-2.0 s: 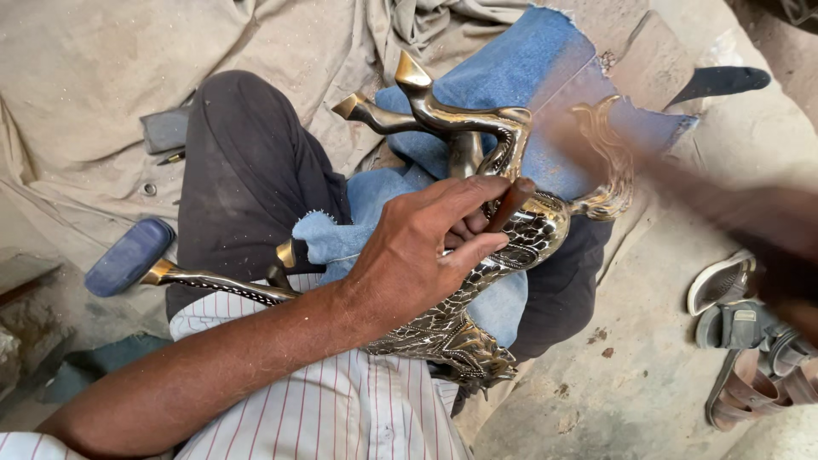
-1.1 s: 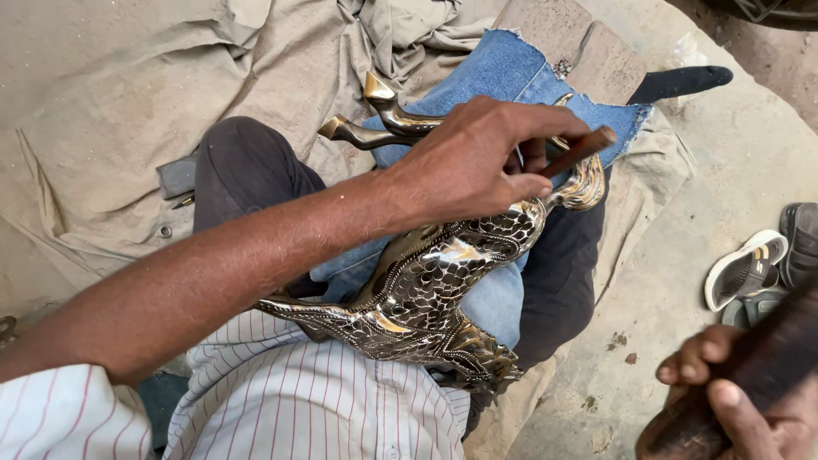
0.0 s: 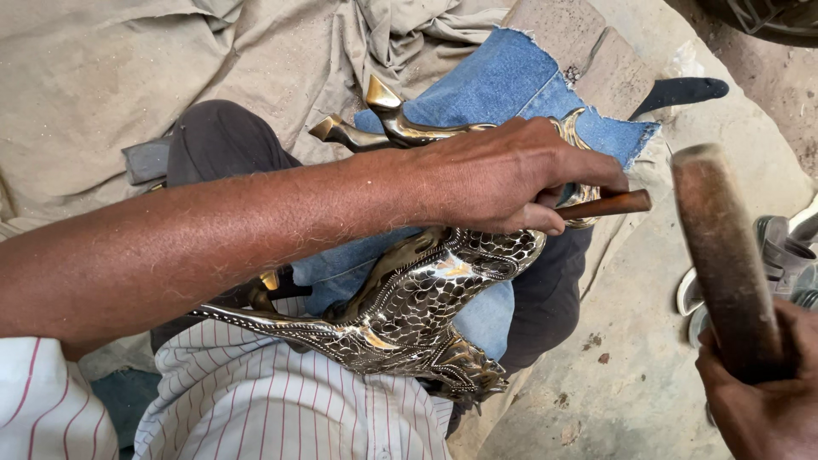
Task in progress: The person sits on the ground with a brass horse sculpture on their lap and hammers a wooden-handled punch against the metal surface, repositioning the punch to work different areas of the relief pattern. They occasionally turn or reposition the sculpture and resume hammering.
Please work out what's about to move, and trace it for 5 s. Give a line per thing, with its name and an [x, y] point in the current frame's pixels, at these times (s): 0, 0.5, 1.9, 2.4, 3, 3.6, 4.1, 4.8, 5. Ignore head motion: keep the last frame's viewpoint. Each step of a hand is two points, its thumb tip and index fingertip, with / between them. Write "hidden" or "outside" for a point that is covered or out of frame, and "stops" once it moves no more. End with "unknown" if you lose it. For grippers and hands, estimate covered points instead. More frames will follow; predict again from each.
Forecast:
brown wooden-handled punch: [601, 207] [603, 201] [573, 166] [582, 181] [587, 206] [560, 193] [581, 152] [582, 207] [583, 208]
flat dark wooden mallet stick: [726, 262] [714, 256] [608, 323] [701, 346] [714, 265] [783, 328] [712, 344] [713, 367] [719, 344]
left hand: [562, 240]/[629, 185] [560, 234]/[623, 185] [546, 204]/[597, 142] [552, 212]/[597, 162] [565, 234]/[623, 184] [511, 219]/[489, 184] [546, 194]/[596, 126] [549, 232]/[608, 181] [544, 237]/[607, 186]
right hand: [696, 344]/[715, 329] [711, 345]/[731, 324] [581, 357]/[585, 333] [603, 375]/[644, 353] [671, 337]/[698, 308] [692, 340]/[724, 332] [647, 352]/[693, 323] [668, 353]/[683, 344] [662, 350]/[677, 336]

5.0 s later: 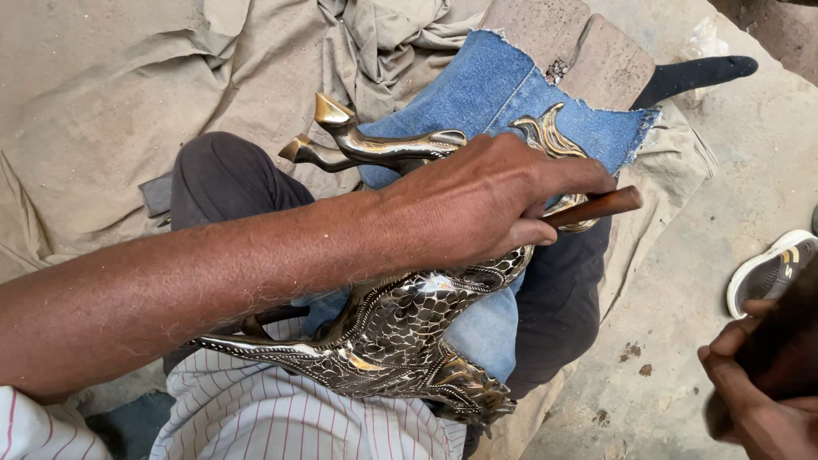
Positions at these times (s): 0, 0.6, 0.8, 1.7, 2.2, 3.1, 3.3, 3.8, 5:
brown wooden-handled punch: [589, 210] [589, 212] [589, 213] [597, 219] [600, 222] [605, 222] [606, 227] [605, 223] [591, 190]
flat dark wooden mallet stick: [780, 351] [732, 267] [716, 271] [720, 288] [755, 293] [764, 324] [770, 345] [767, 303] [744, 304]
left hand: [550, 243]/[613, 185] [554, 251]/[612, 188] [553, 251]/[606, 194] [556, 256]/[620, 195] [558, 261]/[625, 209] [560, 258]/[618, 213] [558, 256]/[608, 213] [561, 257]/[611, 212] [553, 229]/[609, 171]
right hand: [711, 359]/[727, 343] [714, 360]/[740, 321] [709, 359]/[727, 339] [705, 367]/[743, 329] [692, 376]/[717, 356] [682, 362]/[721, 335] [684, 370]/[716, 352] [685, 367]/[723, 348] [646, 365]/[702, 327]

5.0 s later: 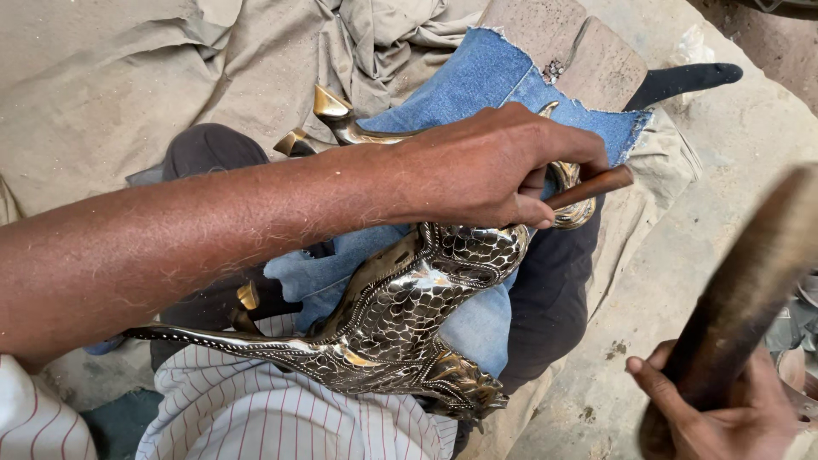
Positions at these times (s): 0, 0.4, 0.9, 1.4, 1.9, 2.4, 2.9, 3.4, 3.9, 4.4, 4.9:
brown wooden-handled punch: [587, 189] [594, 207] [611, 204] [569, 171] [585, 195] [595, 204] [596, 205] [599, 204] [597, 202] [599, 185] [596, 194]
flat dark wooden mallet stick: [734, 304] [726, 280] [734, 305] [621, 340] [768, 368] [777, 283] [735, 269] [794, 352] [792, 336] [793, 367] [805, 251]
left hand: [548, 228]/[604, 171] [551, 243]/[615, 194] [583, 227]/[651, 178] [533, 203]/[581, 150] [544, 233]/[601, 183] [551, 239]/[609, 192] [554, 238]/[610, 196] [556, 238]/[611, 189] [553, 234]/[608, 181] [566, 224]/[601, 173] [562, 231]/[603, 182]
right hand: [638, 364]/[693, 327] [670, 366]/[697, 340] [656, 375]/[708, 340] [602, 364]/[603, 350] [700, 354]/[737, 328] [707, 355]/[736, 320] [695, 356]/[720, 337] [713, 347]/[764, 312] [709, 341]/[736, 336] [721, 345]/[775, 324] [728, 352]/[765, 317]

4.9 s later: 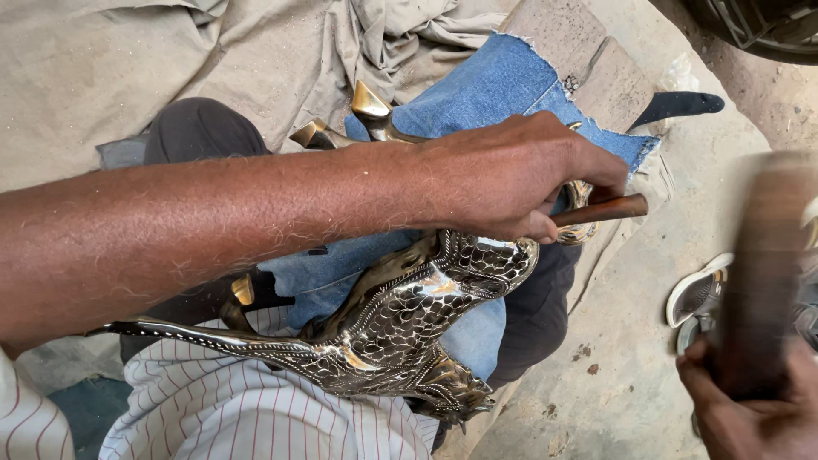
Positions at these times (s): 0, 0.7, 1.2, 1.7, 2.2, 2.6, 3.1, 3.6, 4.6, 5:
brown wooden-handled punch: [597, 212] [598, 209] [600, 200] [599, 204] [600, 209] [634, 145] [571, 211] [584, 223] [590, 238] [588, 243]
flat dark wooden mallet stick: [764, 279] [751, 375] [740, 282] [750, 366] [756, 348] [720, 340] [700, 382] [753, 351] [748, 364] [691, 314]
left hand: [560, 244]/[605, 202] [562, 242]/[618, 194] [564, 239]/[594, 195] [563, 241]/[601, 195] [563, 241]/[609, 198] [587, 202]/[645, 127] [541, 241]/[596, 189] [543, 259]/[608, 207] [542, 270]/[609, 225] [546, 271]/[609, 229]
right hand: [689, 364]/[724, 335] [699, 358]/[752, 332] [680, 362]/[709, 336] [698, 353]/[742, 329] [690, 354]/[735, 329] [653, 362]/[691, 340] [625, 380]/[682, 352] [657, 385]/[691, 374] [654, 367]/[683, 353] [644, 387]/[675, 360]

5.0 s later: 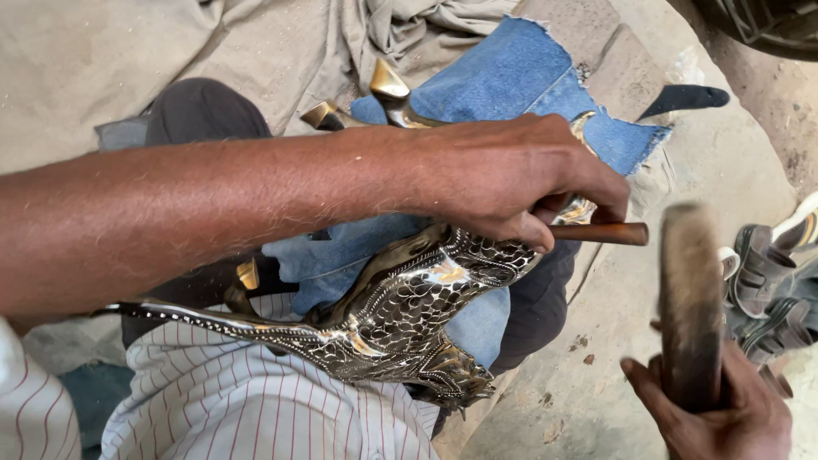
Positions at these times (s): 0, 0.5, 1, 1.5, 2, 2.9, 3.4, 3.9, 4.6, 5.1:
brown wooden-handled punch: [596, 233] [599, 230] [603, 228] [604, 228] [603, 230] [624, 197] [566, 208] [556, 209] [554, 215] [563, 222]
flat dark wooden mallet stick: [690, 307] [719, 315] [750, 381] [753, 345] [701, 310] [662, 321] [588, 340] [689, 411] [741, 318] [738, 326]
left hand: [553, 260]/[617, 219] [552, 257]/[621, 219] [559, 258]/[626, 217] [556, 257]/[619, 219] [558, 255]/[615, 220] [581, 228]/[640, 184] [537, 238]/[595, 185] [533, 242]/[592, 191] [524, 251]/[580, 193] [527, 253]/[587, 202]
right hand: [641, 377]/[673, 351] [645, 375]/[680, 353] [659, 363]/[694, 340] [652, 361]/[683, 347] [648, 368]/[683, 340] [600, 369]/[623, 356] [565, 371]/[575, 337] [630, 376]/[672, 363] [669, 369]/[692, 347] [659, 339]/[686, 323]

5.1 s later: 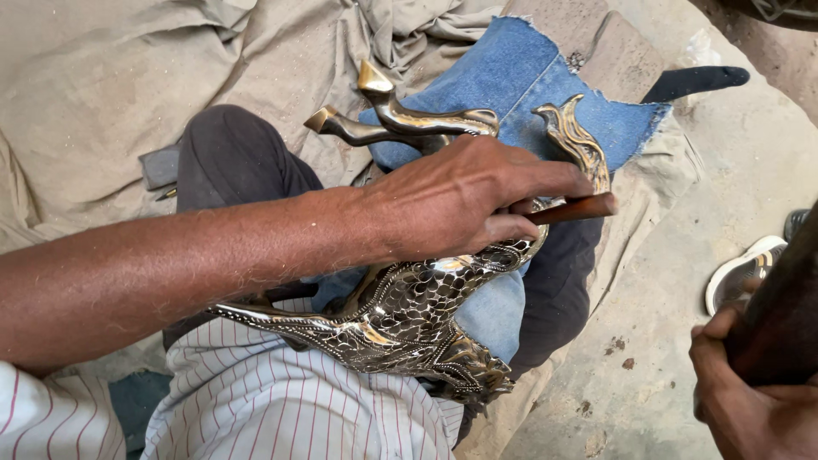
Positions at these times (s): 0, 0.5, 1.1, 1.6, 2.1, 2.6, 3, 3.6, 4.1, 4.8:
brown wooden-handled punch: [569, 211] [575, 216] [579, 217] [585, 206] [560, 162] [576, 182] [577, 186] stops
flat dark wooden mallet stick: [780, 313] [759, 337] [783, 345] [686, 294] [753, 376] [766, 360] [777, 320] [785, 296] [758, 339] [726, 250]
left hand: [536, 245]/[590, 188] [544, 248]/[596, 200] [547, 245]/[598, 197] [560, 239]/[621, 188] [541, 199]/[579, 146] [547, 213]/[595, 157] [547, 219]/[595, 162] [546, 221]/[596, 165] [550, 216]/[595, 158] [546, 224]/[597, 163]
right hand: [693, 333]/[721, 313] [684, 343]/[722, 309] [696, 377]/[720, 368] [679, 385]/[712, 349] [690, 357]/[726, 348] [723, 343]/[762, 316] [704, 326]/[744, 300] [703, 329]/[741, 295] [707, 322]/[751, 290] [713, 338]/[739, 313]

